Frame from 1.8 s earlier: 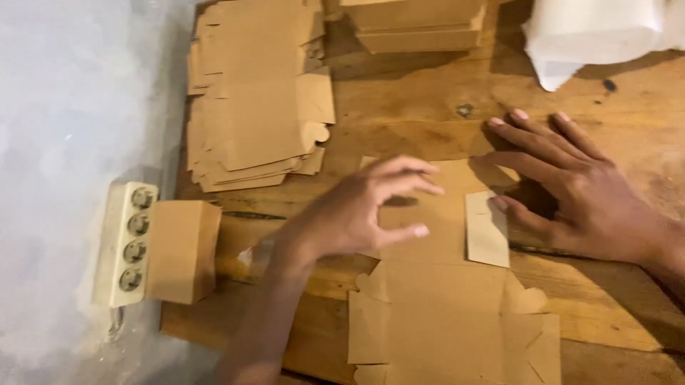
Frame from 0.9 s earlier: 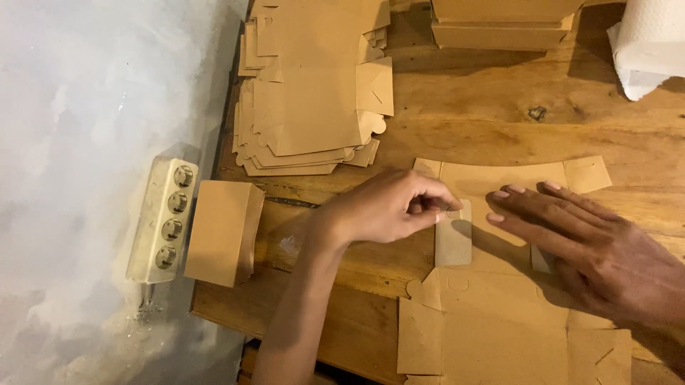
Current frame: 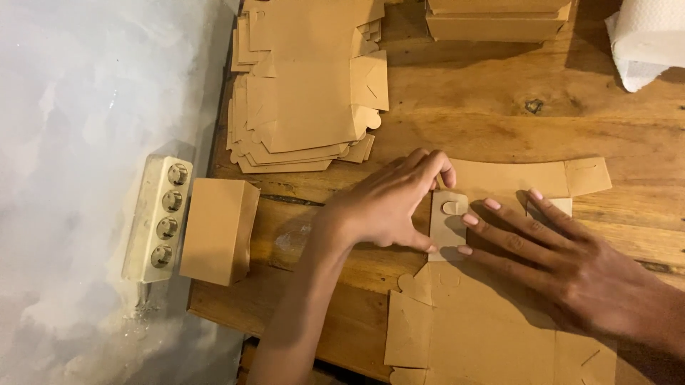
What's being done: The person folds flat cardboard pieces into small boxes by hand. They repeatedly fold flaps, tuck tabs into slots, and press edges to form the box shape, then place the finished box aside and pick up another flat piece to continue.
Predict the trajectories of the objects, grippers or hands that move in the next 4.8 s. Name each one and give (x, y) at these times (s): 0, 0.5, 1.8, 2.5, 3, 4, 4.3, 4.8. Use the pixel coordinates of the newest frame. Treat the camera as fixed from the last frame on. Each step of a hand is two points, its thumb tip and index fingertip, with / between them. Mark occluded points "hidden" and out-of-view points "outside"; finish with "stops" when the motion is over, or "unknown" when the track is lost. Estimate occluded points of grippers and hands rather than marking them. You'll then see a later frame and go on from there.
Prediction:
flat die-cut cardboard box blank: (492, 289) (492, 289) (496, 288) (494, 288) (496, 289) (496, 287) (496, 287) (510, 303)
left hand: (433, 255)/(444, 192) (433, 239)/(443, 193) (432, 243)/(441, 193) (430, 244)/(444, 190) (433, 212)/(442, 177) (434, 248)/(451, 182) (433, 264)/(453, 183) (425, 240)/(448, 210)
right hand: (508, 279)/(461, 248) (497, 292)/(460, 244) (497, 294)/(461, 243) (498, 292)/(461, 243) (497, 295)/(461, 244) (496, 292)/(462, 242) (496, 293)/(460, 243) (558, 264)/(540, 237)

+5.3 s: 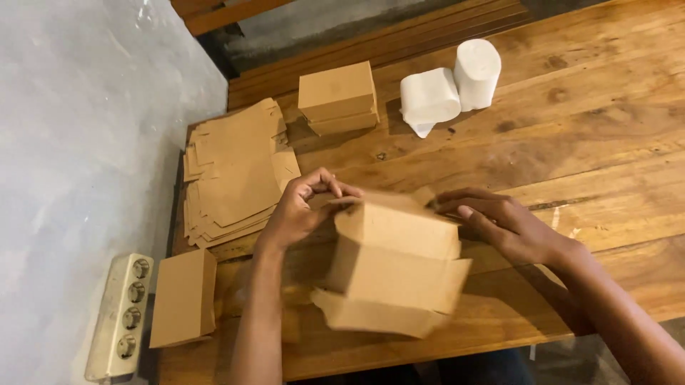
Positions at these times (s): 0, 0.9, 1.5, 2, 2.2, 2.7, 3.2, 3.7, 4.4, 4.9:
flat die-cut cardboard box blank: (394, 260) (381, 233) (382, 218) (391, 217) stops
left hand: (351, 202)/(337, 200) (355, 236)/(342, 219) (393, 224)/(381, 179) (414, 232)/(397, 181) (416, 236)/(409, 187) (414, 238)/(405, 209) (415, 236)/(398, 218) (417, 237)/(406, 216) (405, 219)/(403, 218) (405, 218)/(401, 219)
right hand: (461, 210)/(437, 205) (425, 224)/(411, 191) (433, 172)/(419, 164) (446, 178)/(437, 161) (437, 184)/(419, 163) (419, 186)/(400, 175) (417, 216)/(388, 168) (408, 196)/(390, 162) (421, 216)/(391, 163) (410, 201)/(391, 158)

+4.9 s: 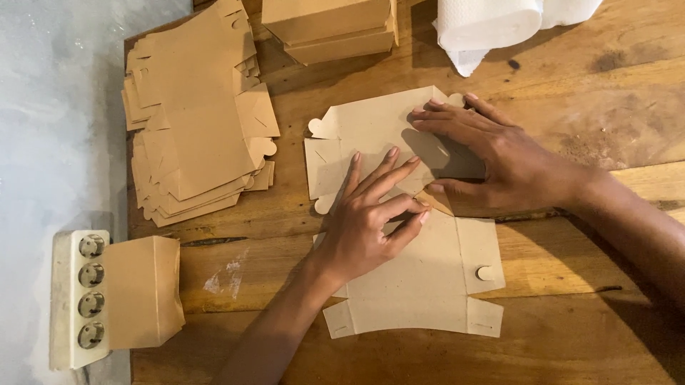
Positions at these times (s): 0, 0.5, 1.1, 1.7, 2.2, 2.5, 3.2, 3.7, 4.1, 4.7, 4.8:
flat die-cut cardboard box blank: (402, 214) (402, 214) (403, 214) (403, 215) (401, 216) (401, 217) (398, 220) (400, 242) (408, 242) (428, 255) (427, 254)
left hand: (425, 217)/(419, 215) (423, 217)/(419, 214) (423, 218)/(423, 213) (424, 217)/(419, 216) (423, 220)/(422, 213) (421, 218)/(420, 215) (319, 201)/(326, 187) (359, 232)/(352, 158) (353, 236)/(354, 161) (365, 240)/(352, 190) (367, 243)/(353, 188)
right hand: (435, 194)/(413, 123) (438, 193)/(414, 122) (443, 219)/(411, 120) (431, 185)/(415, 121) (448, 219)/(412, 123) (435, 212)/(409, 123) (433, 191)/(410, 132) (464, 240)/(416, 168) (440, 216)/(411, 149) (424, 241)/(377, 245) (426, 242)/(380, 252)

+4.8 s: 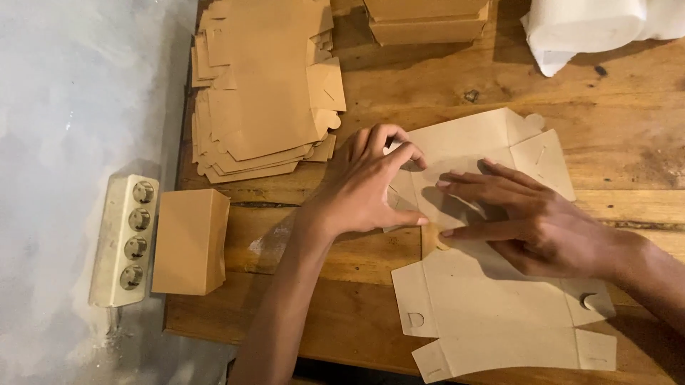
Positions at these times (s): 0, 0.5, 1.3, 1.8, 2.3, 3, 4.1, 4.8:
flat die-cut cardboard box blank: (489, 246) (488, 244) (488, 246) (489, 245) (489, 246) (489, 246) (494, 261) (528, 289)
left hand: (422, 229)/(417, 172) (426, 260)/(433, 169) (422, 223)/(434, 183) (423, 252)/(437, 183) (422, 258)/(435, 183) (423, 231)/(434, 183) (421, 222)/(430, 188) (440, 236)/(447, 222)
right hand: (487, 235)/(443, 236) (481, 232)/(440, 235) (481, 230)/(442, 235) (483, 229)/(441, 234) (481, 230)/(441, 235) (484, 228)/(442, 235) (553, 223)/(501, 207) (608, 236)/(599, 232)

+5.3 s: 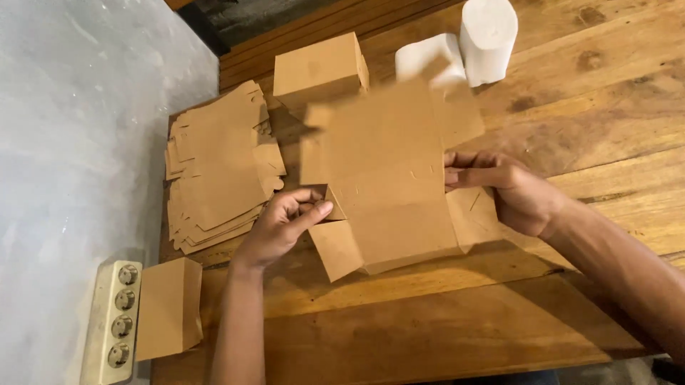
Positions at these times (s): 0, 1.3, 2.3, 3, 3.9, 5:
flat die-cut cardboard box blank: (385, 176) (380, 225) stops
left hand: (332, 206)/(338, 211) (416, 256)/(410, 212) (409, 236)/(411, 226) (406, 225)/(406, 224) (403, 225)/(402, 224) (346, 222)/(361, 216)
right hand: (451, 174)/(435, 172) (426, 218)/(424, 219) (413, 212)/(391, 173) (416, 223)/(385, 167) (415, 200)/(385, 168) (409, 199)/(381, 172)

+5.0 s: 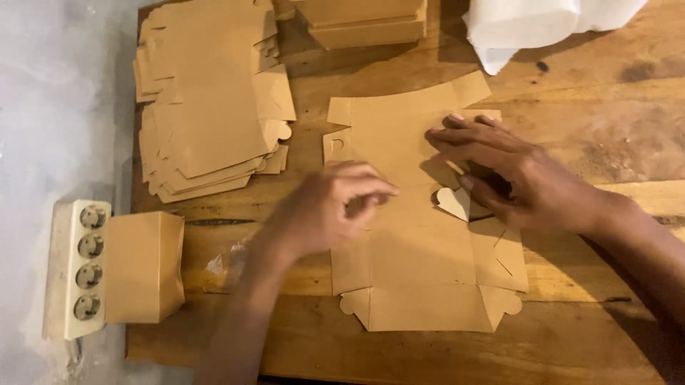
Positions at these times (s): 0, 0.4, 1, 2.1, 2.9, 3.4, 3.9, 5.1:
left hand: (373, 201)/(394, 195) (346, 242)/(343, 209) (352, 232)/(348, 202) (364, 216)/(354, 180) (358, 201)/(356, 179) (364, 217)/(357, 179) (363, 218)/(358, 180) (364, 211)/(358, 180)
right hand: (463, 185)/(432, 142) (457, 216)/(428, 156) (460, 189)/(421, 157) (420, 239)/(373, 209) stops

